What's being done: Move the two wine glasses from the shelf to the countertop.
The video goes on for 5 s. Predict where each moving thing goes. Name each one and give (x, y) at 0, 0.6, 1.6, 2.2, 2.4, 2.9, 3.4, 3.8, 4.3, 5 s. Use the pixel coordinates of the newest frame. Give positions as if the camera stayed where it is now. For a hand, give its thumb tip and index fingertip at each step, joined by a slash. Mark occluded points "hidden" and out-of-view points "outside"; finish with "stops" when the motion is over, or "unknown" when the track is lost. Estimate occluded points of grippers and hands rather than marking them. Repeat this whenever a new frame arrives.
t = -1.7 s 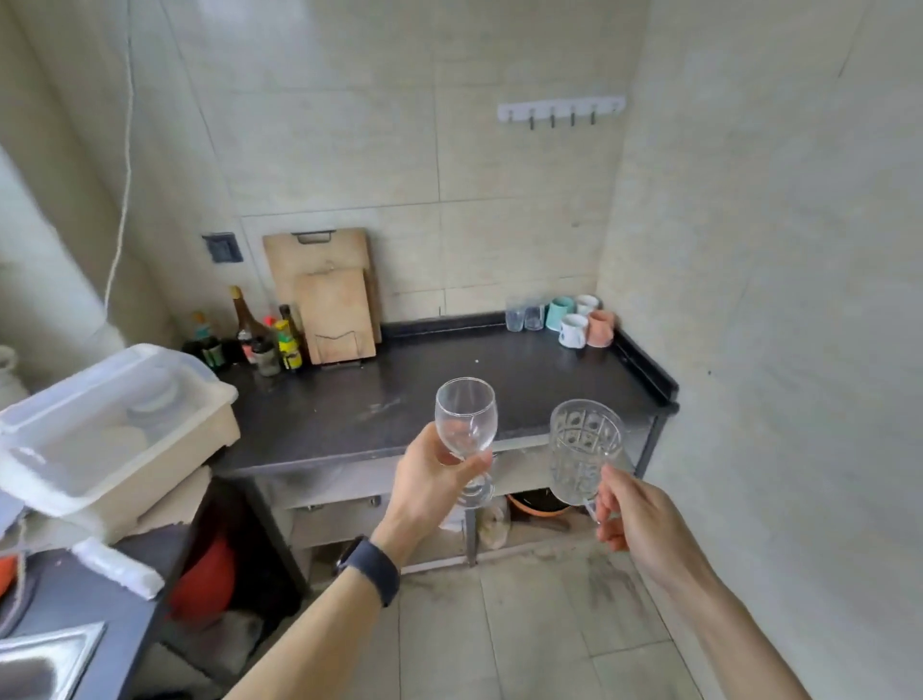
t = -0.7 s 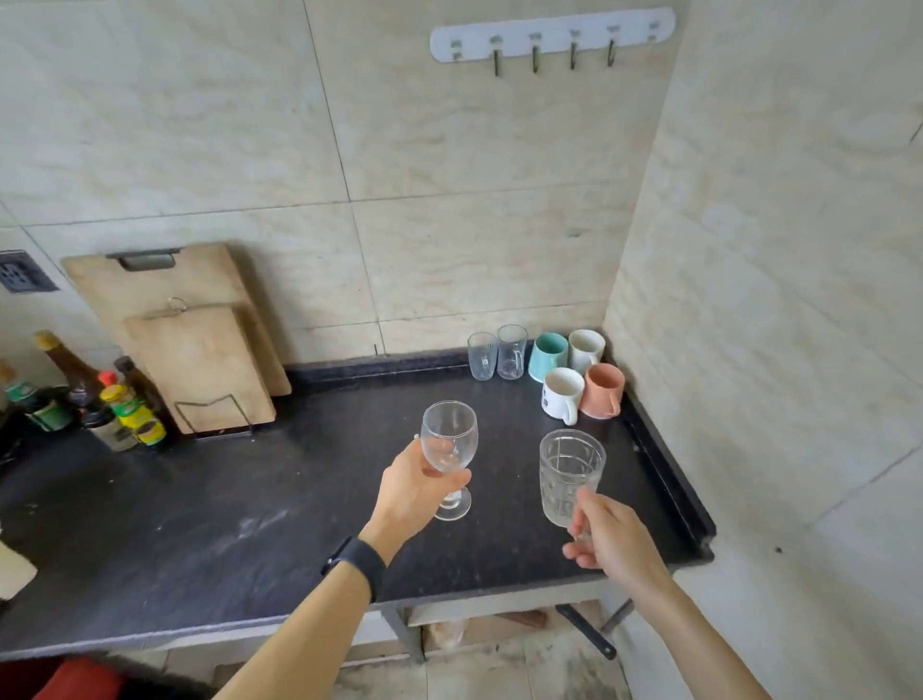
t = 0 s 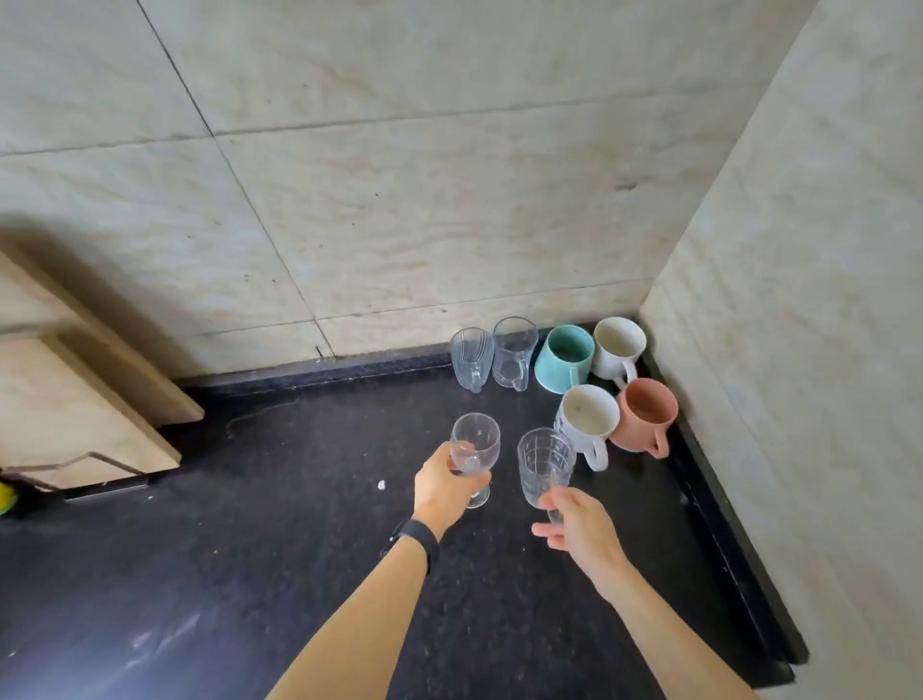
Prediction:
larger clear wine glass: (475, 452) (484, 406) (492, 405) stops
patterned clear glass mug: (545, 466) (530, 407) stops
left hand: (488, 473)/(473, 450) (493, 418)/(481, 402) (479, 460)/(461, 439) (186, 684)/(161, 630) outside unknown
right hand: (552, 491)/(538, 500) (535, 432)/(517, 435) (543, 457)/(546, 450) (288, 563)/(257, 535) outside unknown

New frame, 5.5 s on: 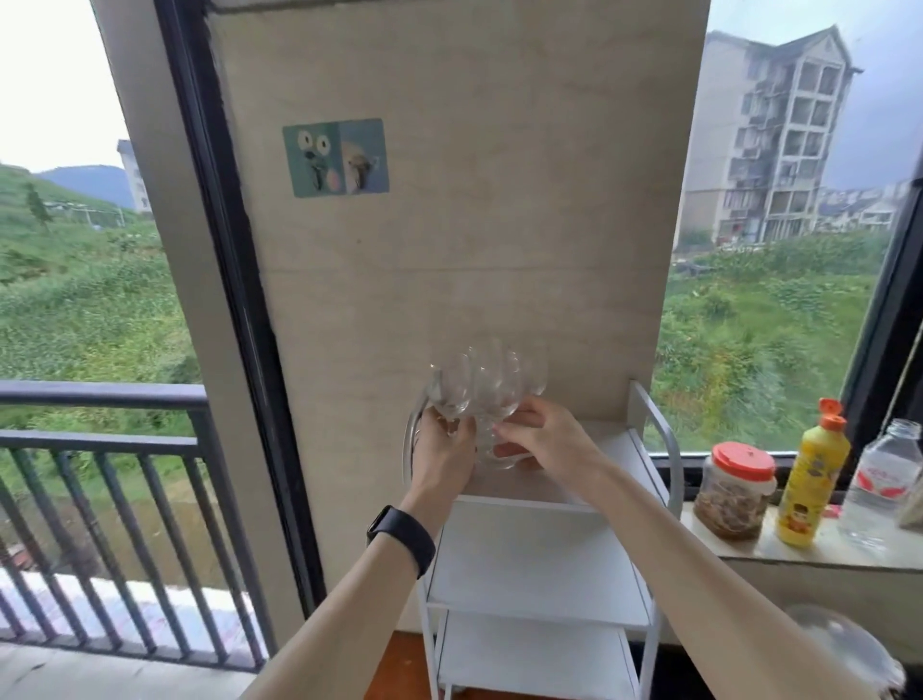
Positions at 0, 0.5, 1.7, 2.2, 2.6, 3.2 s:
small clear wine glass: (450, 403) (467, 425) hidden hidden hidden hidden
small clear wine glass: (496, 408) (538, 423) hidden hidden hidden hidden
left hand: (474, 414)/(464, 412) (495, 430)/(471, 420) unknown
right hand: (494, 428)/(493, 416) (509, 438)/(523, 426) unknown

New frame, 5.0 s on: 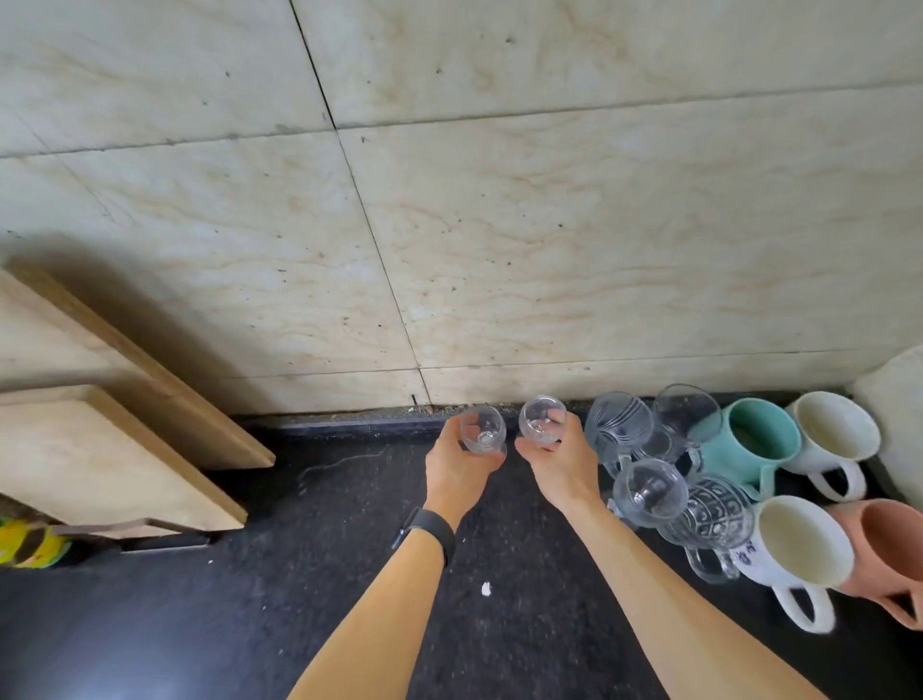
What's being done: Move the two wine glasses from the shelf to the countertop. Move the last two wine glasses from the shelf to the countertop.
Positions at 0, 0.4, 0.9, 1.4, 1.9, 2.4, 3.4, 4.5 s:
left hand: (505, 452)/(478, 419) (508, 451)/(483, 411) (445, 556)/(435, 530) outside unknown
right hand: (518, 440)/(544, 414) (511, 446)/(538, 413) (524, 597)/(514, 574) outside unknown

